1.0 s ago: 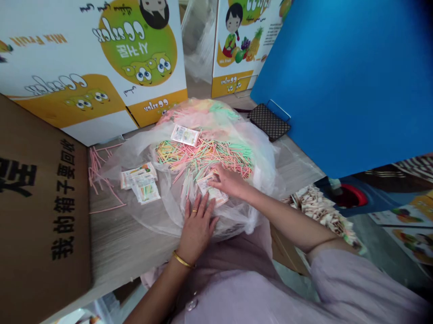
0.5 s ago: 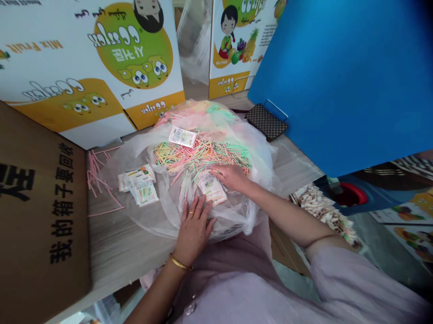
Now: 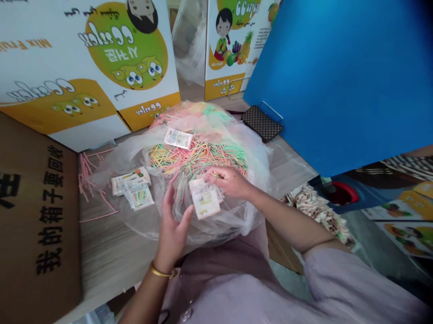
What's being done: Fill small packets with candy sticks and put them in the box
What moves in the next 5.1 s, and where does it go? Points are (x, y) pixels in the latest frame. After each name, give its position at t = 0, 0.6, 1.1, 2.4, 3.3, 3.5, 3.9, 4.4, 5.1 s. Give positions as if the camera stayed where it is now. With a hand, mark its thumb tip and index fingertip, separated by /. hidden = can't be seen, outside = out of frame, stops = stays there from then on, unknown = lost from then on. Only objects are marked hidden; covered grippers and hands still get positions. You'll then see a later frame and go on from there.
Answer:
small printed candy packet: (206, 201) (186, 206) (189, 205) (182, 202) (174, 202) (178, 194) (149, 191) (46, 193) (170, 205)
bunch of colored candy sticks: hidden hidden hidden (231, 154) (226, 151) (210, 167) (194, 191) (231, 160) (228, 162)
left hand: (193, 208)/(181, 188) (185, 201)/(185, 199) (187, 202)/(188, 200) (180, 203)/(183, 202) (174, 203)/(176, 197) (180, 198)/(181, 191) (149, 194)/(155, 198) (71, 197)/(80, 193) (169, 202)/(163, 197)
right hand: (204, 178)/(202, 183) (231, 176)/(237, 169) (233, 177)/(237, 172) (229, 149)/(227, 154) (221, 153)/(224, 156) (206, 171)/(207, 171) (192, 194)/(185, 189) (226, 163)/(225, 163) (223, 163)/(226, 168)

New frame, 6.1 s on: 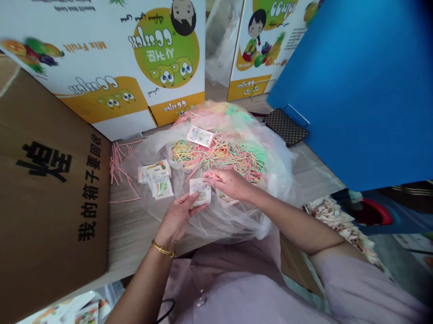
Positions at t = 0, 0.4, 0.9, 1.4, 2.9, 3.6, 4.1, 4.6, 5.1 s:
small printed candy packet: (200, 192) (200, 187) (200, 185) (206, 188) (187, 186) (165, 185) stops
small printed candy packet: hidden hidden hidden hidden hidden hidden (224, 191) (216, 185) (209, 193)
bunch of colored candy sticks: (212, 177) (221, 168) (209, 186) (215, 175) hidden hidden hidden hidden hidden
left hand: (201, 193)/(202, 192) (198, 191)/(200, 192) (200, 192)/(200, 191) (202, 194)/(204, 191) (182, 204)/(177, 199) (187, 206)/(180, 192) (237, 234)/(242, 214) (227, 220)/(229, 205) (209, 193)/(207, 186)
right hand: (206, 180)/(204, 179) (210, 172)/(211, 175) (206, 190)/(205, 183) (218, 144)/(216, 171) (183, 181)/(176, 182) (225, 178)/(231, 178) (228, 185)/(233, 184) (221, 176)/(223, 176) (217, 185)/(222, 192)

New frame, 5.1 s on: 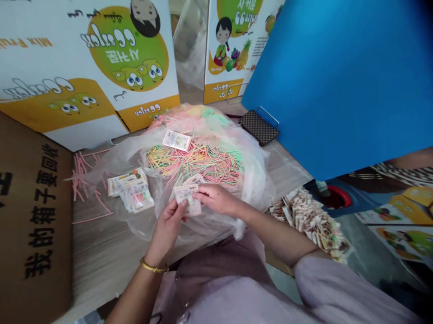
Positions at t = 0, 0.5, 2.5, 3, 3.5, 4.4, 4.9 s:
small printed candy packet: (188, 200) (195, 205) (176, 202) (180, 200) (177, 197) (185, 198) (183, 200)
bunch of colored candy sticks: hidden hidden (220, 155) (222, 159) (225, 163) (189, 181) (186, 184)
left hand: (187, 201)/(186, 192) (195, 205)/(197, 202) (175, 204)/(178, 203) (178, 204)/(181, 203) (177, 203)/(177, 204) (180, 205)/(183, 202) (177, 204)/(183, 198)
right hand: (196, 190)/(202, 197) (214, 172)/(217, 170) (219, 151)/(216, 160) unknown

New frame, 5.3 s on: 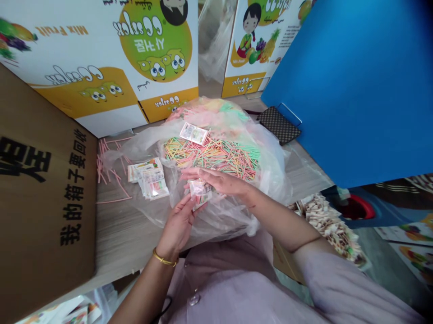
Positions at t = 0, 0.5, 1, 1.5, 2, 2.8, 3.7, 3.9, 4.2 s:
small printed candy packet: (200, 192) (195, 190) (193, 194) (179, 195) (149, 185) (155, 186) stops
small printed candy packet: hidden hidden hidden hidden (213, 181) (211, 184) (195, 196) (197, 197) (194, 194)
bunch of colored candy sticks: (200, 189) (196, 193) (193, 196) hidden hidden hidden hidden hidden hidden
left hand: (198, 196)/(200, 193) (199, 197)/(199, 189) (194, 199)/(196, 191) (180, 203)/(184, 198) (169, 210)/(166, 200) (176, 209)/(168, 198) (196, 197)/(199, 194) (199, 197)/(199, 193) (195, 195)/(196, 192)
right hand: (195, 171)/(179, 180) (195, 174)/(189, 176) (190, 190)/(180, 181) (177, 200)/(172, 190) (155, 177)/(157, 175) (213, 181)/(217, 178) (249, 161)/(249, 161) (242, 161)/(247, 158) (245, 160)/(245, 162)

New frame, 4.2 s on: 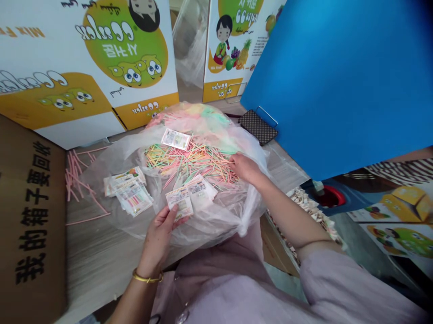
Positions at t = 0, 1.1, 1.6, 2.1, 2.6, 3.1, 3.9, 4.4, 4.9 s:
small printed candy packet: (179, 203) (174, 199) (174, 197) (177, 194) (180, 195) (186, 195) stops
bunch of colored candy sticks: hidden (228, 156) (220, 155) (193, 187) (196, 167) (192, 169) (196, 177) (192, 182) (187, 183)
right hand: (229, 163)/(229, 165) (225, 159)/(222, 160) (215, 157)/(216, 161) (188, 188)/(185, 181) (184, 158)/(195, 174) (184, 150)/(190, 173) (189, 159)/(192, 184) (178, 167)/(178, 187) (172, 182)/(169, 195)

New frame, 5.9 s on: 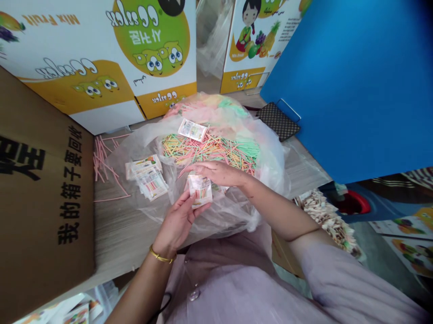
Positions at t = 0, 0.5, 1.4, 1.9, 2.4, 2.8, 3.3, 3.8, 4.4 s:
small printed candy packet: (200, 190) (191, 187) (153, 183) stops
small printed candy packet: hidden hidden (212, 185) (222, 178) (192, 195) (193, 195) (193, 194) (191, 193) (192, 190)
left hand: (200, 194)/(201, 185) (198, 196)/(195, 185) (177, 211)/(166, 197) (184, 203)/(180, 192) (193, 192)/(193, 191) stops
right hand: (192, 169)/(182, 176) (191, 186)/(186, 181) (201, 160)/(204, 166) (223, 170)/(220, 165) (238, 162)/(236, 164) (229, 156)/(230, 160) (242, 160)/(247, 160) (237, 155)/(237, 158) (232, 163)/(238, 156)

